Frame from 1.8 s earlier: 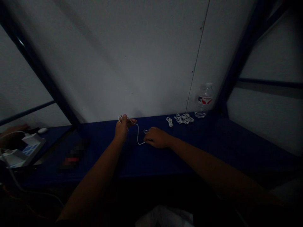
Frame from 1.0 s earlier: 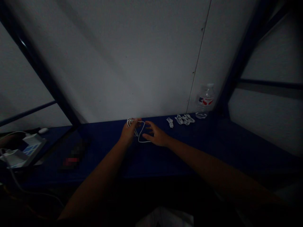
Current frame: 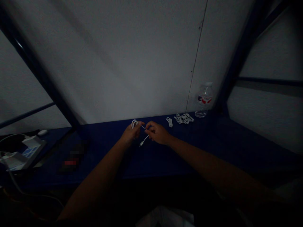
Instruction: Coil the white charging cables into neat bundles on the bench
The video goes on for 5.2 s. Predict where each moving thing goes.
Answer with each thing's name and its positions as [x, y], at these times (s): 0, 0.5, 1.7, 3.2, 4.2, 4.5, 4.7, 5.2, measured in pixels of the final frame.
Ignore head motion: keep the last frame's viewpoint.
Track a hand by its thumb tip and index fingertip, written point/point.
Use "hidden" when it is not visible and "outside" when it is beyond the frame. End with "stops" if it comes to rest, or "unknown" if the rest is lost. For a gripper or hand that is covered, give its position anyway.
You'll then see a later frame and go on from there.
white charging cable: [138, 127] [133, 131] [147, 138] [148, 127] [146, 139] [149, 135] [154, 128] [150, 130]
left hand: [142, 123]/[143, 124] [134, 120]/[134, 124] [150, 149]/[152, 128] [144, 125]/[141, 121] [154, 149]/[151, 147] [155, 139]/[154, 142] [151, 131]/[154, 135] [150, 133]/[149, 138]
right hand: [146, 132]/[146, 130] [142, 141]/[137, 138] [148, 141]/[144, 136] [150, 128]/[147, 125] [148, 138]/[145, 136] [147, 132]/[152, 135] [149, 127]/[151, 127] [186, 120]/[184, 120]

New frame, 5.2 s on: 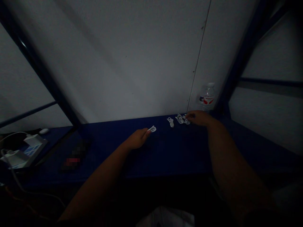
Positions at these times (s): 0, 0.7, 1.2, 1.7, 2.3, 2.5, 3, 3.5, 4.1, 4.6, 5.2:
white charging cable: [151, 130] [150, 127] [149, 126] [152, 136] [152, 138] [155, 139] [155, 137] [151, 132] [149, 130] [156, 141] [161, 149]
thin dark twist tie: hidden hidden [155, 126] hidden hidden hidden hidden [155, 132] [153, 137] [156, 133] [157, 137]
left hand: [151, 133]/[150, 138] [149, 128]/[150, 134] [148, 124]/[153, 128] [157, 136]/[160, 137] [160, 139]/[156, 144] [160, 139]/[159, 142] [155, 135]/[153, 142] [152, 130]/[148, 138] [146, 126]/[148, 135] [156, 137]/[150, 146] [162, 142]/[155, 153]
right hand: [187, 120]/[184, 120] [174, 122]/[174, 122] [156, 125]/[157, 126] [155, 132]/[154, 132] [154, 134]/[154, 134] [155, 135]/[154, 135] [154, 135]/[150, 134] [158, 134]/[157, 131] [155, 142]/[158, 144] [156, 130]/[159, 135] [157, 134]/[159, 135]

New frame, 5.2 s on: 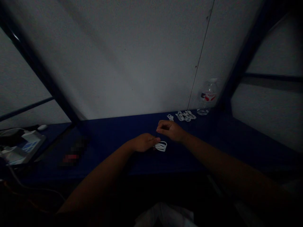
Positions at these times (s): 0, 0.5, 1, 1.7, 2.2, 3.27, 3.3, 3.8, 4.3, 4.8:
white charging cable: [160, 146] [159, 146] [158, 144] [155, 134] [154, 129] [149, 126] [149, 126] [149, 126] [147, 129] [144, 134]
left hand: [161, 140]/[155, 150] [160, 140]/[154, 151] [158, 141]/[152, 144] [154, 131]/[152, 139] [152, 126]/[152, 136] [154, 126]/[152, 134] [154, 126]/[152, 135] [154, 126]/[152, 131] [153, 126]/[151, 132] [150, 126]/[149, 132]
right hand: [157, 131]/[159, 132] [156, 130]/[157, 131] [155, 136]/[159, 140] [154, 143]/[149, 127] [153, 140]/[150, 122] [153, 133]/[150, 133] [153, 134]/[149, 134] [153, 135]/[151, 135] [152, 135]/[152, 136] [153, 138]/[149, 135]

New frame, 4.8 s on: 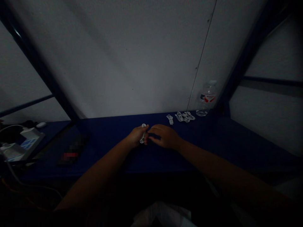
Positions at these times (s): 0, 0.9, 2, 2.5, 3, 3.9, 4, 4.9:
white charging cable: [143, 134] [142, 139] [143, 139] [146, 137] [149, 133] [154, 127] [154, 126] [150, 131]
thin dark twist tie: hidden hidden hidden hidden [150, 132] [155, 128] [154, 126] [151, 130]
left hand: [150, 126]/[149, 131] [153, 131]/[150, 139] [150, 128]/[148, 138] [150, 124]/[152, 131] [152, 133]/[152, 126] [153, 133]/[155, 131] [154, 135]/[157, 134] [152, 129]/[151, 129]
right hand: [152, 137]/[148, 134] [155, 136]/[150, 135] [153, 138]/[147, 137] [153, 134]/[149, 135] [153, 132]/[152, 131] [156, 128]/[156, 126] [156, 128]/[156, 126] [153, 131]/[153, 131]

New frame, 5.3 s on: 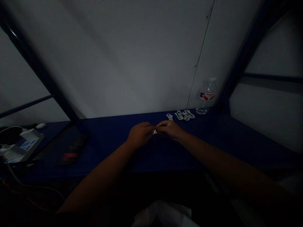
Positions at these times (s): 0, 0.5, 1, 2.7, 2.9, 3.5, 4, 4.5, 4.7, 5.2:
white charging cable: [155, 132] [156, 127] [161, 121] [163, 119] stops
white charging cable: [191, 114] [191, 114] hidden [193, 114] [194, 110] [144, 127] [145, 128] [134, 120] [131, 122] [130, 123]
thin twist tie: hidden hidden hidden hidden hidden hidden [148, 128] [164, 137] [169, 132] [169, 132]
left hand: [153, 133]/[157, 130] [157, 140]/[162, 131] [152, 135]/[154, 131] [152, 137]/[153, 133] [152, 137]/[153, 133] [147, 121]/[150, 123] [149, 122]/[149, 127] [138, 122]/[136, 123] [136, 124]/[134, 125] [133, 124]/[130, 125]
right hand: [156, 129]/[156, 129] [158, 125]/[158, 124] [164, 118]/[161, 117] [194, 116]/[196, 116] [198, 110]/[199, 111] [146, 131]/[146, 131] [147, 131]/[148, 132] [166, 135]/[168, 136] [177, 117]/[179, 121] [175, 117]/[181, 115]

